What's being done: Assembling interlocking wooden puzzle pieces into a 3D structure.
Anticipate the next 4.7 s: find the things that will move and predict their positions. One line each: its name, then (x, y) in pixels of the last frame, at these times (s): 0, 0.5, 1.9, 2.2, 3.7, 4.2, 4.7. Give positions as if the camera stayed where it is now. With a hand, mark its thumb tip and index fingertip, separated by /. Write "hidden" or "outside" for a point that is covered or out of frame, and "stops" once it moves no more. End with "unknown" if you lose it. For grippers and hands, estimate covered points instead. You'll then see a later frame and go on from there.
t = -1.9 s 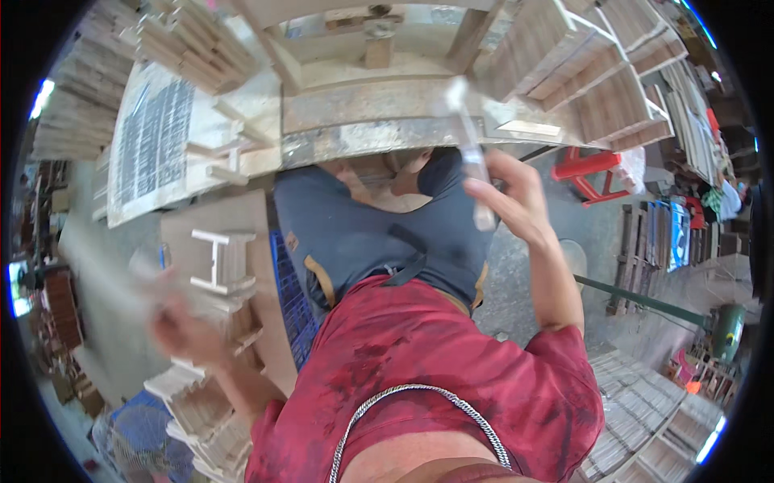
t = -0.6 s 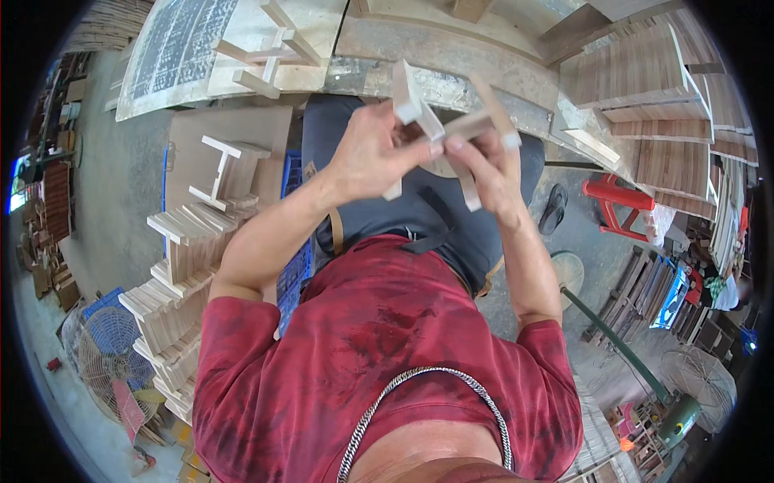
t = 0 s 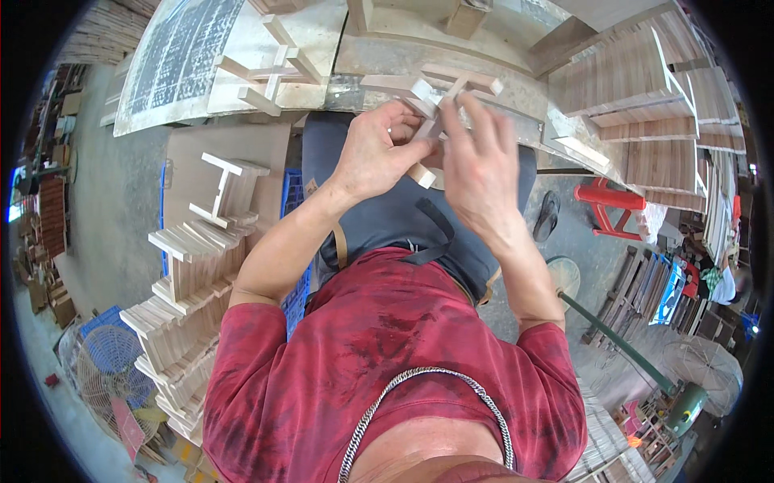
H-shaped wooden piece: (431, 118) (434, 116) (260, 54) (278, 62) (270, 42) stops
H-shaped wooden piece: (440, 111) (441, 107) (268, 47) (283, 56) (275, 42) stops
H-shaped wooden piece: (221, 191) (221, 191) (221, 191) (221, 191) (218, 191) (162, 202) (373, 175)
H-shaped wooden piece: (681, 92) (681, 92) (681, 92) (681, 92) (662, 74) (625, 124) (421, 115)
left hand: (430, 143)/(426, 119) (422, 129)/(420, 111) (294, 108)/(249, 94) (305, 100)/(267, 92) (221, 199)/(208, 194) (179, 187)/(177, 196) (343, 176)/(342, 166)
right hand: (454, 149)/(456, 107) (472, 139)/(483, 130) (305, 9)/(307, 7) (325, 49)/(323, 40) (672, 99)/(677, 89) (610, 158)/(629, 150) (426, 156)/(433, 152)

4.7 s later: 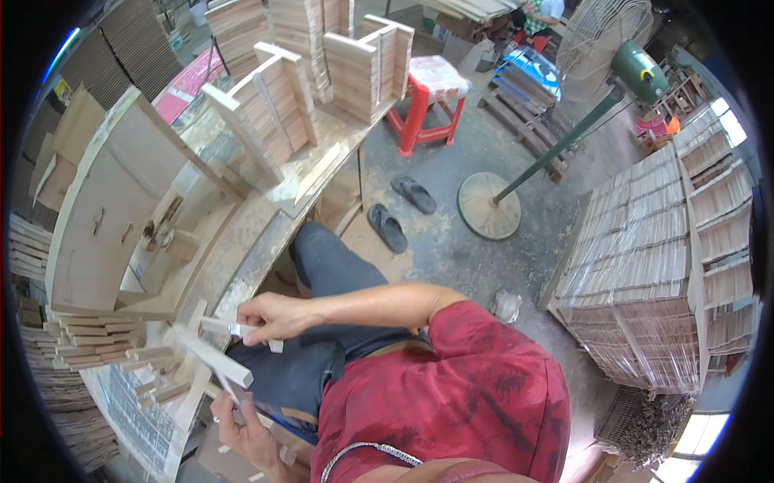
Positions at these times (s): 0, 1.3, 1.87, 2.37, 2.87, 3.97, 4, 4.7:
H-shaped wooden piece: (232, 396) (254, 329) (231, 347) (201, 376) (124, 407) (146, 378) (152, 375) (151, 374)
H-shaped wooden piece: (227, 328) (242, 325) (224, 345) (201, 361) (126, 376) (154, 372) stops
left hand: (238, 404)/(233, 401) (257, 334)/(257, 329) (242, 345)/(236, 336) (210, 385)/(193, 378) (178, 395)/(164, 415) (183, 379)/(173, 391) (184, 377)/(173, 390) (326, 109)/(329, 125)
right hand: (250, 344)/(253, 335) (262, 325)/(260, 319) (234, 329)/(247, 335) (222, 309)/(219, 311) (105, 351)/(104, 345) (169, 372)/(175, 354) (186, 369)/(190, 350) (423, 59)/(407, 75)

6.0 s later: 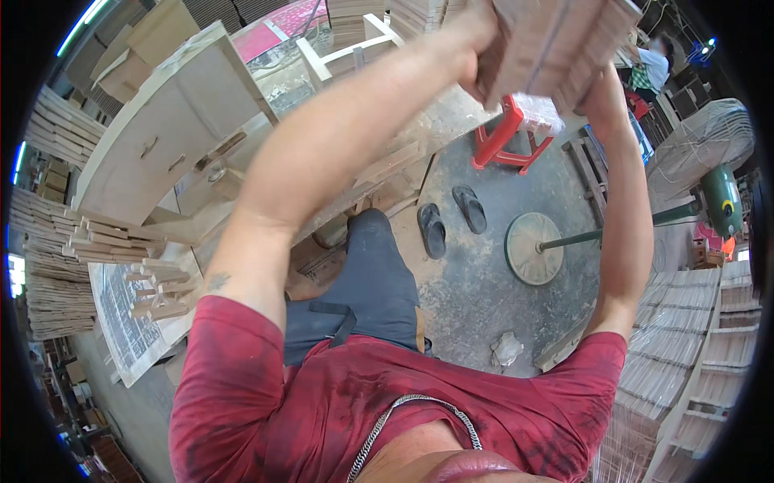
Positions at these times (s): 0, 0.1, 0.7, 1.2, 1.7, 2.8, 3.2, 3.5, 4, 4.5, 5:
stack of H-shaped wooden pieces: (554, 43) (526, 29) (375, 21) (367, 22) (362, 16) (350, 18) stops
left hand: outside/(510, 42) outside/(479, 17) outside/(334, 12) outside/(328, 17) outside/(340, 18) (280, 29)/(300, 67) (279, 47)/(293, 84) (251, 94)/(281, 113) (188, 250)/(217, 238) (219, 242)/(232, 224) (199, 289)/(199, 267)
right hand: (602, 48)/(569, 46) (588, 16)/(553, 19) outside outside outside (497, 131)/(497, 121) (467, 130)/(472, 117) (473, 151)/(477, 134) (457, 132)/(454, 127) (521, 10)/(525, 3) outside

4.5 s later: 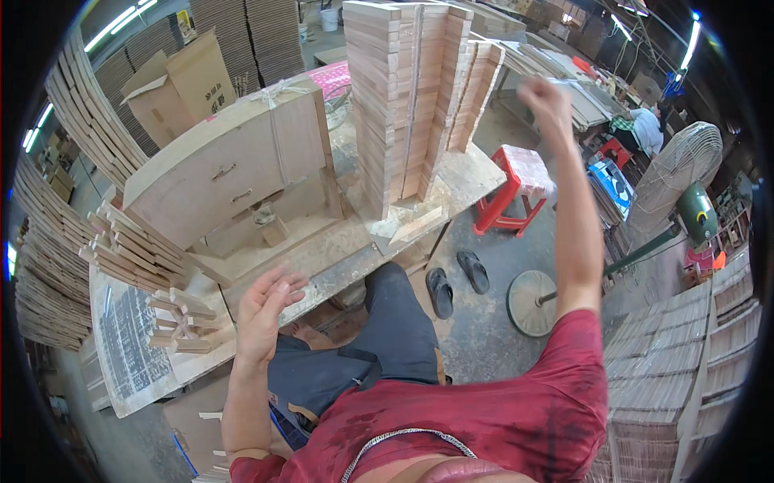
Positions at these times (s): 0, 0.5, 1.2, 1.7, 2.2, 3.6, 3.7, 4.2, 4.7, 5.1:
H-shaped wooden piece: (418, 7) (410, 7) (408, 11) (346, 119) (291, 261) (326, 321) (326, 322) (315, 330) (323, 322) (324, 322)
H-shaped wooden piece: hidden hidden hidden hidden (222, 453) (309, 333) stops
left hand: (276, 280)/(283, 267) (245, 325)/(245, 304) (220, 332)/(220, 314) (176, 373)/(172, 359) (194, 445)/(186, 443) (310, 349)/(311, 346) (312, 348)/(315, 346) (302, 349)/(311, 348) (312, 351)/(307, 338) (311, 349)/(305, 338)
right hand: (521, 92)/(523, 84) (439, 10)/outside (436, 15)/(426, 12) (435, 10)/outside (305, 309)/(295, 298) (330, 339)/(324, 336) (331, 341)/(324, 338) (321, 346)/(318, 343) (312, 340)/(321, 345) (315, 339)/(324, 343)

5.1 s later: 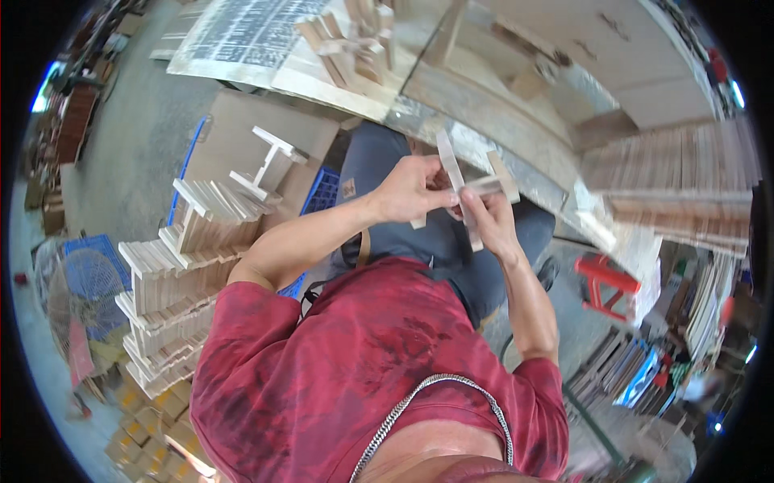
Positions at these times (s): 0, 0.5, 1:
H-shaped wooden piece: (474, 190) (379, 54) outside
H-shaped wooden piece: (456, 181) (352, 51) (329, 4)
left hand: (454, 201)/(457, 185) (330, 88)/(303, 63) (352, 78)/(326, 57)
right hand: (460, 196)/(454, 204) (461, 31)/(447, 21) outside

